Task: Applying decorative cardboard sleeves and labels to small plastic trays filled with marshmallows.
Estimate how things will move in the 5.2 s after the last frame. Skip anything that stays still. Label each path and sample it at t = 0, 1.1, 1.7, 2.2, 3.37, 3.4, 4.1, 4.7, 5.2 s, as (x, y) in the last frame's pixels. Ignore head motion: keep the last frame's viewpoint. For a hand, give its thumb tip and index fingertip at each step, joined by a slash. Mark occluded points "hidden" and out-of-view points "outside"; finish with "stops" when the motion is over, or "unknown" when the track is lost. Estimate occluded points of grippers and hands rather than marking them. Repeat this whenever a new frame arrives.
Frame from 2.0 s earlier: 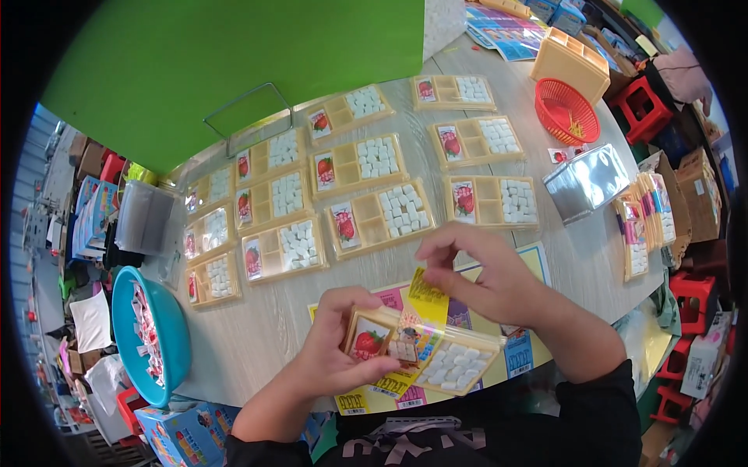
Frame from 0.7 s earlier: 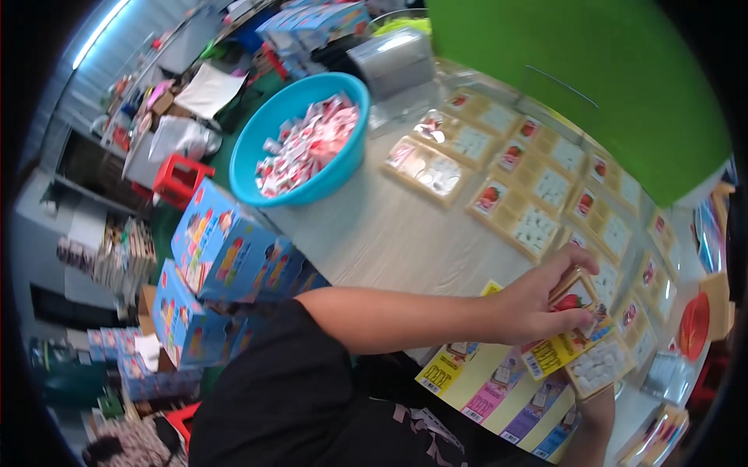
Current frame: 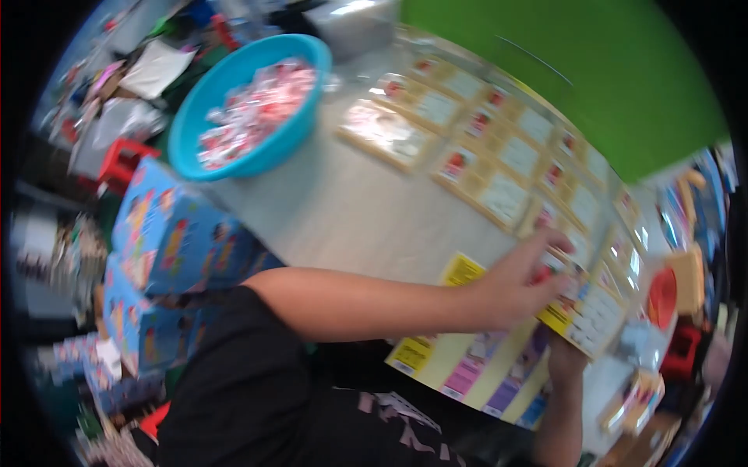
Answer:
marshmallow tray with yellow label: (581, 304) (541, 326) (596, 380) (625, 403) stops
yellow label strip: (566, 304) (530, 314) (590, 380) (626, 399) (634, 392) stops
left hand: (564, 283)/(565, 254) (542, 301)/(547, 276) (532, 344)/(559, 309) (520, 343)/(539, 324) (519, 346)/(521, 343) (518, 345)/(521, 343) (452, 341)/(480, 327) (437, 322)/(460, 314) (433, 317)/(455, 306)
right hand: (542, 326)/(556, 300) (641, 315)/(639, 306) (572, 407)/(606, 397) (610, 408)/(625, 415) (617, 416)/(627, 417) (618, 418)/(629, 420) (513, 421)/(529, 405) (501, 424)/(514, 413) (506, 421)/(512, 415)

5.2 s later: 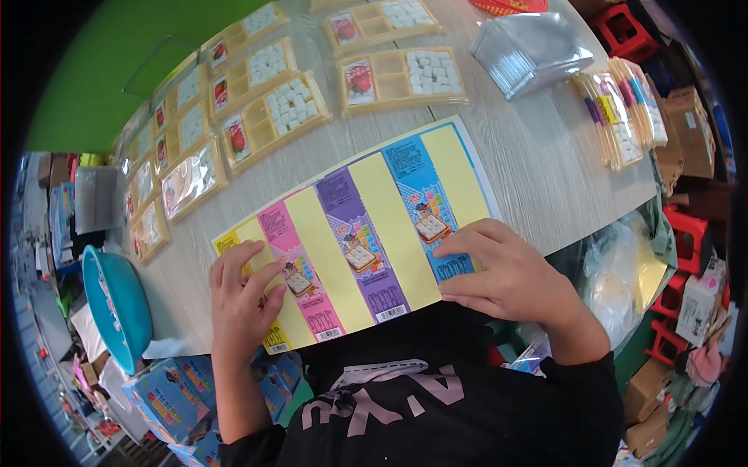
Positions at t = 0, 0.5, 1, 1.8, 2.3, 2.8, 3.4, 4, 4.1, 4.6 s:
plastic marshmallow tray: (402, 78) (402, 78) (406, 82) (352, 207) (341, 248) (340, 250) (333, 253) stops
blue label strip: (429, 216) (429, 216) (428, 205) (443, 216) (451, 208) (594, 154) (237, 254) (283, 252) (288, 247) (300, 248)
left hand: (279, 288)/(277, 267) (318, 224)/(324, 186) (402, 110)/(407, 71) (338, 241)/(341, 198) (333, 280)/(337, 245) (318, 274)/(336, 243) (232, 283)/(268, 255) (266, 202)/(268, 210) (271, 204)/(273, 207) (275, 221)/(266, 217)
right hand: (454, 299)/(450, 289) (452, 273)/(453, 259) (464, 248)/(459, 242) (488, 200)/(483, 206) (524, 180)/(516, 184) (679, 234)/(666, 204) (374, 351)/(409, 317) (351, 368)/(350, 337) (356, 363)/(355, 330) (386, 334)/(363, 333)

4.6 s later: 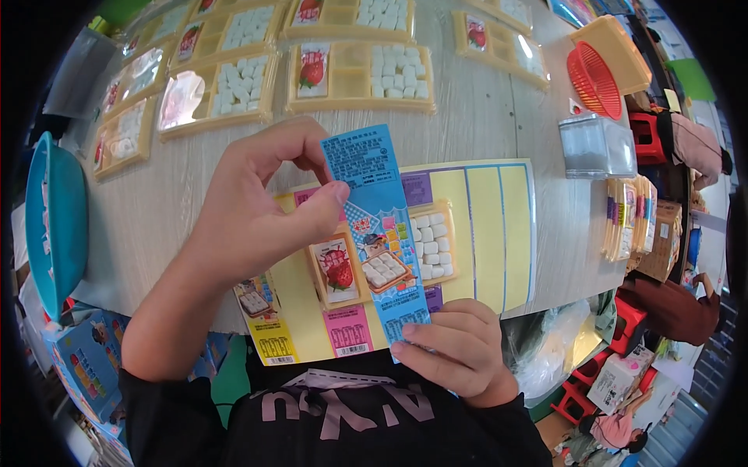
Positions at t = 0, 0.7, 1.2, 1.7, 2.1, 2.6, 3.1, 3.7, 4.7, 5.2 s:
plastic marshmallow tray: (385, 255) (385, 255) (385, 255) (385, 255) (385, 255) (386, 253) (385, 262) (485, 252) (432, 205) (456, 186)
blue label strip: (381, 245) (363, 242) (364, 242) (369, 242) (373, 245) (380, 239) (376, 239) (463, 259) (481, 231) (483, 193)
left hand: (341, 194)/(323, 183) (311, 194)/(295, 181) (314, 190)/(302, 179) (331, 187)/(320, 185) (343, 190)/(333, 186) (355, 187)/(342, 181) (358, 193)/(348, 170) (468, 112)/(456, 61) (499, 106)/(462, 19) (427, 92)/(420, 39)
right hand: (404, 352)/(395, 350) (401, 350)/(380, 342) (402, 349)/(375, 339) (401, 341)/(376, 330) (396, 350)/(381, 340) (425, 283)/(421, 242) (420, 292)/(422, 260) (508, 359)/(548, 330) (519, 311)/(549, 281) (521, 268)/(554, 244)

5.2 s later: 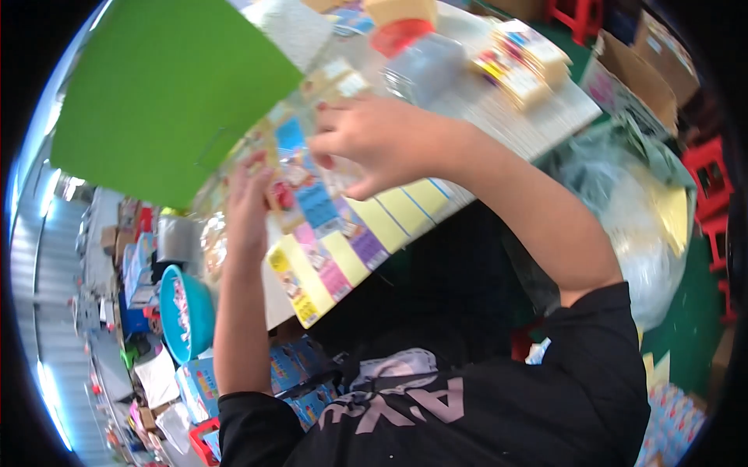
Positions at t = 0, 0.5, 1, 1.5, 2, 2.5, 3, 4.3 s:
plastic marshmallow tray: (313, 181) (251, 128) (257, 135) (226, 139) (227, 136) (230, 135) (217, 129) (255, 129)
blue label strip: (304, 175) (251, 127) (256, 123) (246, 142) (234, 139) (235, 140) (210, 144) (249, 138)
left hand: (264, 170)/(267, 155) (226, 133)/(220, 123) (235, 130)/(227, 111) (229, 161)/(192, 129) (221, 142)/(189, 132) (221, 141)/(183, 128) (172, 144)/(157, 137) (210, 134)/(207, 125)
right hand: (356, 182)/(340, 159) (279, 132)/(259, 112) (241, 61)/(241, 45) (247, 112)/(239, 101) (219, 135)/(226, 142) (224, 133)/(229, 142) (253, 176)/(250, 174) (261, 129)/(244, 120)

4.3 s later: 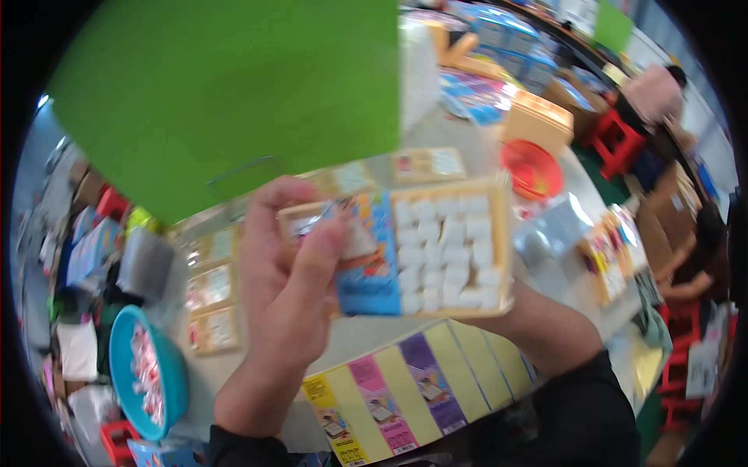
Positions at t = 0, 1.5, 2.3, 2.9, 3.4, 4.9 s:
plastic marshmallow tray: (395, 253) (616, 261) (606, 260) stops
blue label strip: (366, 251) (614, 254) (604, 254) stops
plastic marshmallow tray: hidden (374, 288) (370, 291) (361, 287) (367, 383) (371, 393)
purple label strip: (432, 384) (432, 384) (432, 384) (432, 384) (433, 380) (371, 387)
left hand: (322, 231)/(308, 194) (377, 260)/(373, 229) (366, 311)/(367, 283) (358, 312)/(349, 280) (352, 410)/(355, 382) (347, 412)/(335, 371)
right hand: (399, 254)/(381, 227) (619, 293)/(633, 283) (566, 335)/(576, 315) (457, 432)/(456, 417) (450, 432)/(451, 420) (473, 422)/(485, 404)

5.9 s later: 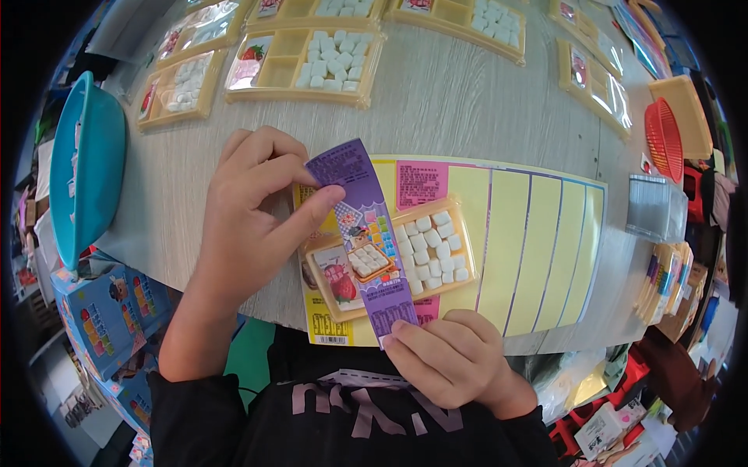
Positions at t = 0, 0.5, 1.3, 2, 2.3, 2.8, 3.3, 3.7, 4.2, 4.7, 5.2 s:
plastic marshmallow tray: (390, 258) (390, 258) (390, 258) (388, 269) (431, 205) (479, 177) (461, 163) (459, 164) (492, 265) (493, 303) (489, 292)
purple label strip: (367, 245) (365, 243) (372, 255) (375, 251) (409, 177) (453, 146) (457, 126) (463, 125) (527, 237) (500, 279) (483, 289)
left hand: (328, 199)/(303, 191) (327, 202)/(301, 194) (341, 200)/(325, 188) (329, 206)/(318, 195) (364, 150)/(342, 70) (432, 117)/(422, 48) (410, 164)/(388, 61) (418, 160)/(389, 67) (452, 261)/(463, 134) (435, 306)/(456, 232) (444, 294)/(469, 219)
right hand: (405, 347)/(390, 343) (406, 344)/(394, 339) (427, 369)/(414, 361) (435, 279)/(421, 245) (488, 271)/(499, 236) (519, 233)/(545, 200) (497, 235)/(524, 196) (492, 244)/(519, 205) (589, 199)/(618, 148) (507, 217)/(513, 204) (473, 265)/(454, 254)

